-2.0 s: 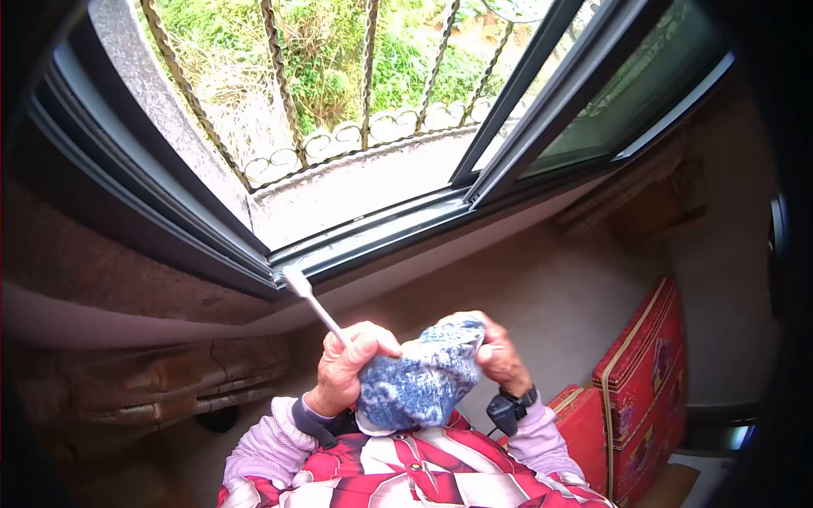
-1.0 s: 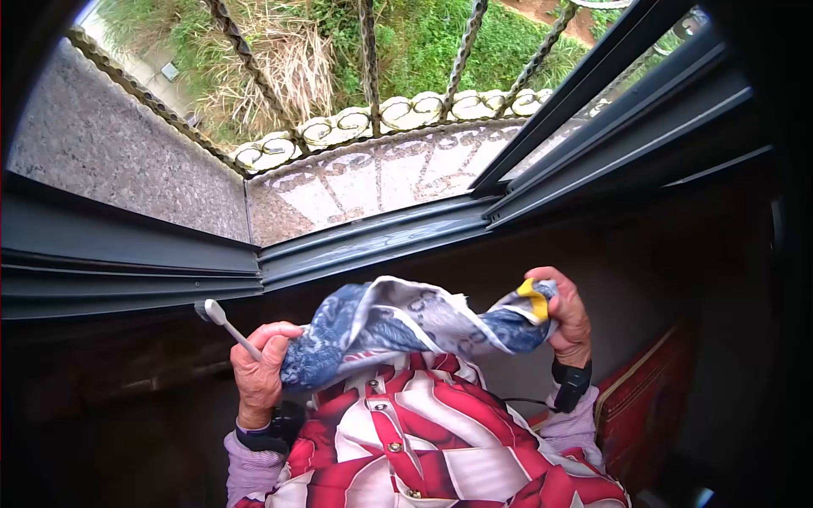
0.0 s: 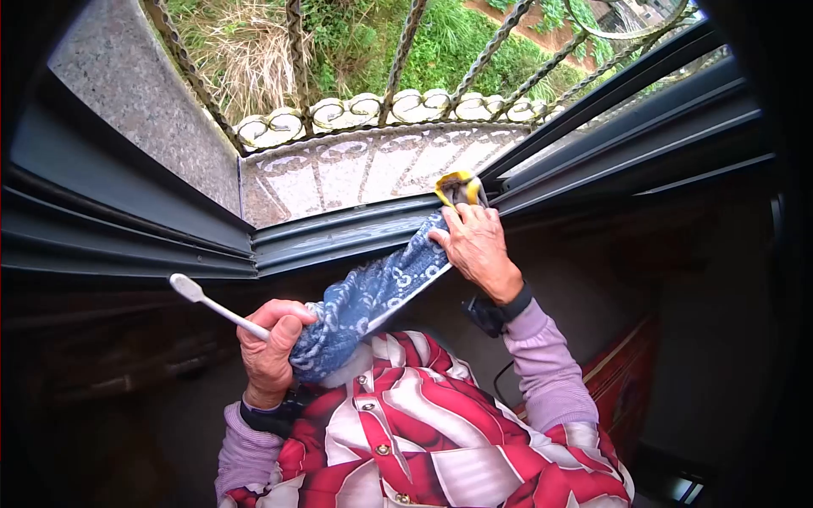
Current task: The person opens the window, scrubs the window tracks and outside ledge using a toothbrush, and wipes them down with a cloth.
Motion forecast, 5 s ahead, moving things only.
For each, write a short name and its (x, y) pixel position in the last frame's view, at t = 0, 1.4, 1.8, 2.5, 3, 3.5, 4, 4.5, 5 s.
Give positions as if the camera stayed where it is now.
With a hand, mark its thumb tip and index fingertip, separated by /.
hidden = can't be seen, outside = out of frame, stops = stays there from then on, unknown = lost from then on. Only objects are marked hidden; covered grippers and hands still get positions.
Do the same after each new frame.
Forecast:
white toothbrush: (232, 317) (216, 391) (202, 399) (199, 386) (208, 359) (226, 350) (284, 329) (238, 351) (216, 388)
blue patterned cloth: (379, 290) (309, 305) (294, 322) (297, 308) (355, 288) (352, 284) (391, 284) (340, 291) (288, 315)
left hand: (294, 318)/(306, 317) (268, 379)/(276, 375) (255, 387)/(265, 382) (243, 374)/(254, 369) (263, 355)/(276, 351) (286, 347)/(295, 346) (332, 326)/(343, 325) (293, 346)/(304, 343) (268, 375)/(281, 370)
right hand: (433, 232)/(446, 213) (331, 232)/(340, 227) (275, 259)/(263, 243) (306, 275)/(299, 238) (447, 200)/(446, 184) (383, 215)/(385, 207) (433, 193)/(433, 182) (346, 200)/(345, 195) (267, 236)/(257, 227)

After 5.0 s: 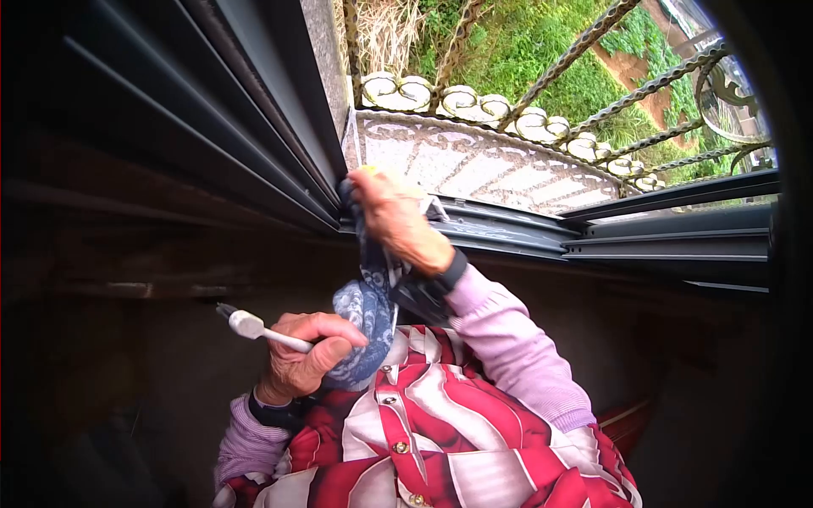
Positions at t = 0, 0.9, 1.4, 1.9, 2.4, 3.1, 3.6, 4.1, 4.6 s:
white toothbrush: (277, 337) (277, 316) (296, 304) (317, 289) (306, 301) (270, 314) (275, 314) (369, 266) (417, 233)
blue patterned cloth: (375, 282) (379, 290) (440, 278) (424, 278) (430, 289) (370, 279) (385, 273) (417, 303) (434, 299)
left hand: (347, 341)/(357, 338) (341, 326)/(351, 326) (360, 319)/(367, 319) (376, 306)/(384, 308) (362, 316)/(370, 317) (322, 319)/(330, 318) (328, 325)/(336, 322) (403, 294)/(419, 295) (433, 262)/(446, 252)
right hand: (369, 195)/(362, 182) (369, 231)/(365, 211) (516, 212)/(520, 197) (471, 218)/(474, 211) (470, 235)/(476, 219) (399, 199)/(400, 188) (444, 208)/(439, 195) (444, 282)/(446, 259) (434, 286)/(458, 239)

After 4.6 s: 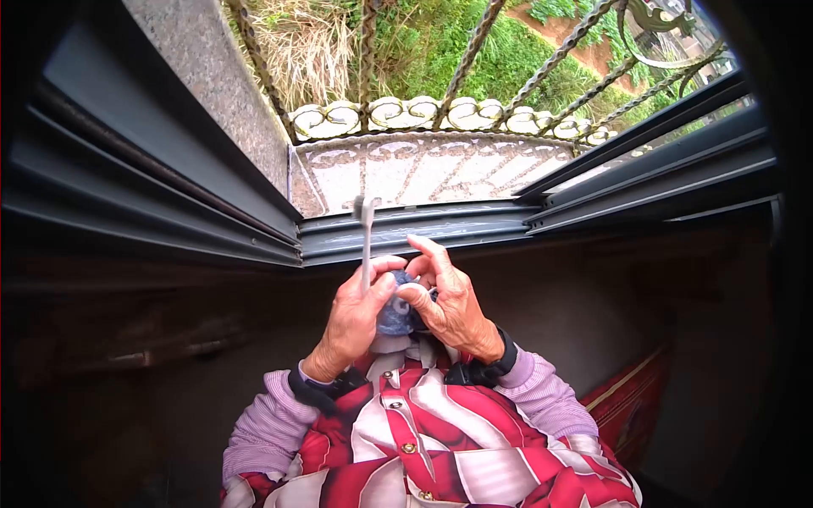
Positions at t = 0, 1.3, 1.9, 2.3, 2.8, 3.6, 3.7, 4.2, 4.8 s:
white toothbrush: (366, 251) (498, 247) (461, 213) (451, 212) (427, 211) (396, 209) (394, 206) (437, 213) (497, 216)
blue patterned cloth: (398, 309) (286, 388) (298, 366) (299, 360) (299, 353) (298, 352) (298, 352) (312, 340) (317, 333)
left hand: (386, 275)/(400, 262) (242, 414)/(241, 397) (265, 398)/(253, 346) (273, 398)/(246, 352) (275, 391)/(247, 341) (266, 389)/(265, 344) (268, 388)/(267, 342) (278, 374)/(277, 329) (278, 368)/(285, 317)
right hand: (392, 297)/(407, 247) (522, 266)/(517, 251) (496, 218)/(495, 215) (483, 211)/(479, 209) (467, 212)/(453, 205) (436, 217)/(411, 205) (436, 217)/(412, 206) (478, 221)/(459, 212) (533, 232)/(519, 218)

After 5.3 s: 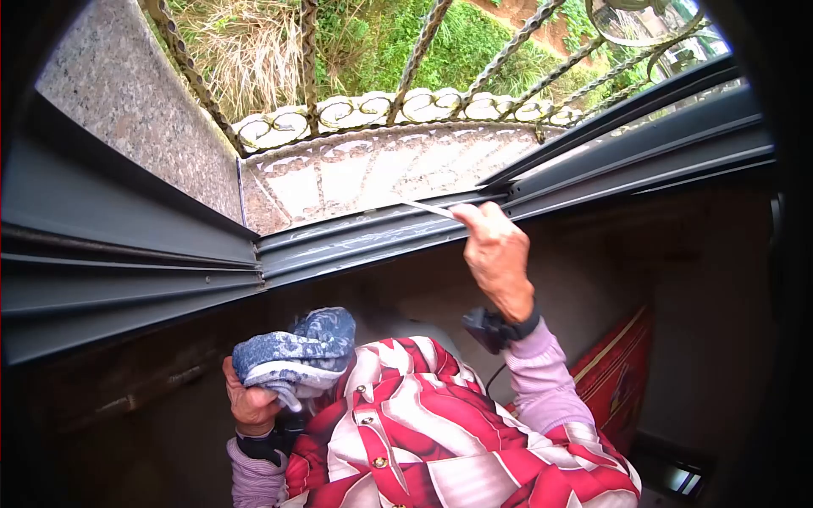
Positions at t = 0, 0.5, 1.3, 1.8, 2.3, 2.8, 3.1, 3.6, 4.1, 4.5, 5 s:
white toothbrush: (437, 211) (502, 219) (529, 279) (531, 295) (530, 315) (504, 293) (501, 225) (313, 266) (378, 104) (345, 85) (345, 95)
blue patterned cloth: (297, 356) (321, 343) (433, 192) (511, 177) (455, 189) (373, 190) (358, 188) stops
left hand: (263, 395)/(264, 344) (298, 378)/(304, 328) (425, 275)/(458, 220) (514, 128)/(518, 87) (457, 186)/(458, 161) (362, 181)/(345, 186) (458, 262)/(446, 220) (345, 252)/(367, 254) (345, 228)/(338, 214) stops
right hand: (468, 224)/(454, 215) (516, 237)/(515, 233) (514, 285)/(510, 290) (523, 294)/(522, 296) (524, 315)/(524, 317) (497, 300)/(498, 296) (499, 268)/(489, 254) (373, 290)/(362, 270) (395, 113)/(396, 115) (358, 87)/(359, 85) (353, 89)/(352, 86)

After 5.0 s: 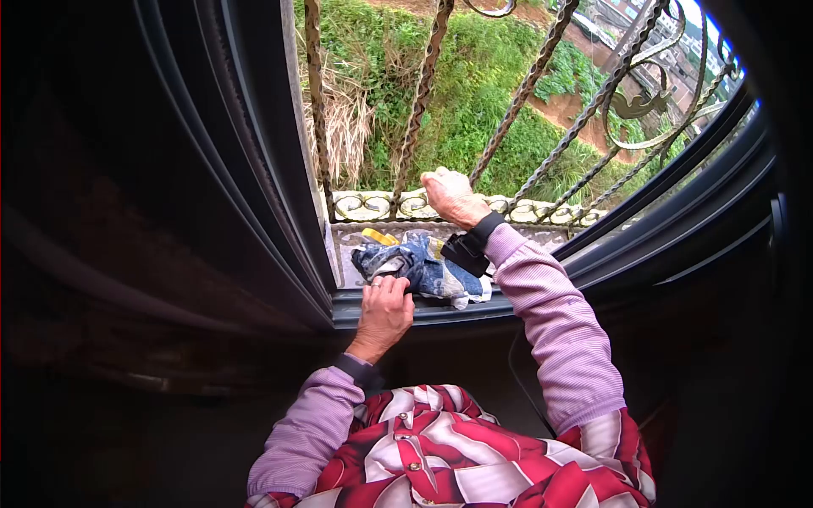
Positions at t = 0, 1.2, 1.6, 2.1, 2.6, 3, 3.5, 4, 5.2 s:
white toothbrush: (423, 192) (414, 174) (391, 182) (392, 177) (359, 171) (400, 176) (383, 181) (372, 179) (370, 184)
left hand: (409, 297)/(406, 286) (408, 299)/(408, 264) (408, 298)/(407, 264) (409, 298)/(408, 264) (408, 297)/(407, 262) (408, 297)/(407, 262) (407, 295)/(407, 261) (406, 293)/(406, 260) (409, 293)/(404, 254)
right hand: (430, 188)/(429, 186) (415, 157)/(418, 158) (403, 170)/(403, 168) (408, 161)/(409, 158) (375, 165)/(369, 163) (401, 169)/(399, 165) (383, 159)/(379, 161) stops

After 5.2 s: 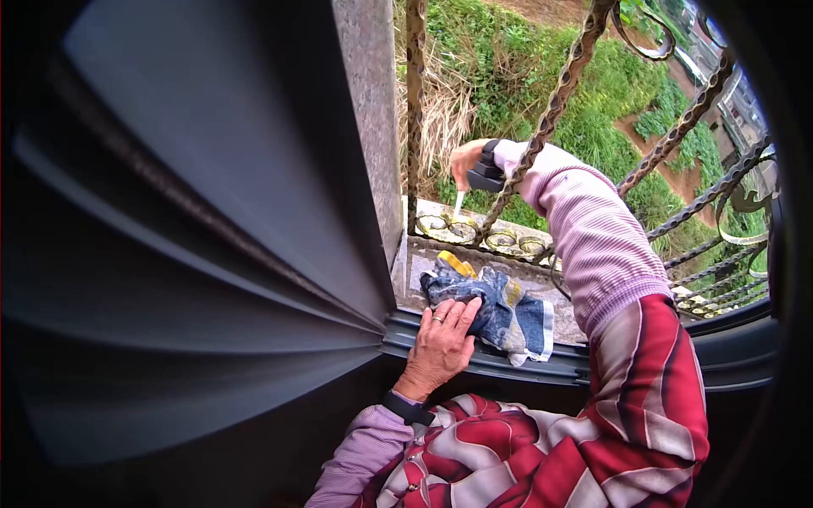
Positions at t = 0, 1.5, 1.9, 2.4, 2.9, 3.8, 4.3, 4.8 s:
white toothbrush: (460, 201) (448, 195) (434, 191) (447, 192) (442, 186) (504, 154) (549, 313) (550, 305)
left hand: (469, 338)/(476, 298) (467, 339)/(476, 306) (466, 338)/(476, 305) (466, 337)/(476, 305) (466, 337)/(477, 305) (465, 343)/(476, 307) (469, 344)/(474, 307) (520, 341)/(525, 319)
right hand: (473, 176)/(469, 178) (455, 181)/(450, 180) (446, 180)/(440, 176) (463, 173)/(452, 170) (462, 168)/(465, 169) (517, 161)/(520, 162) (558, 340)/(559, 328) (555, 346)/(559, 337)

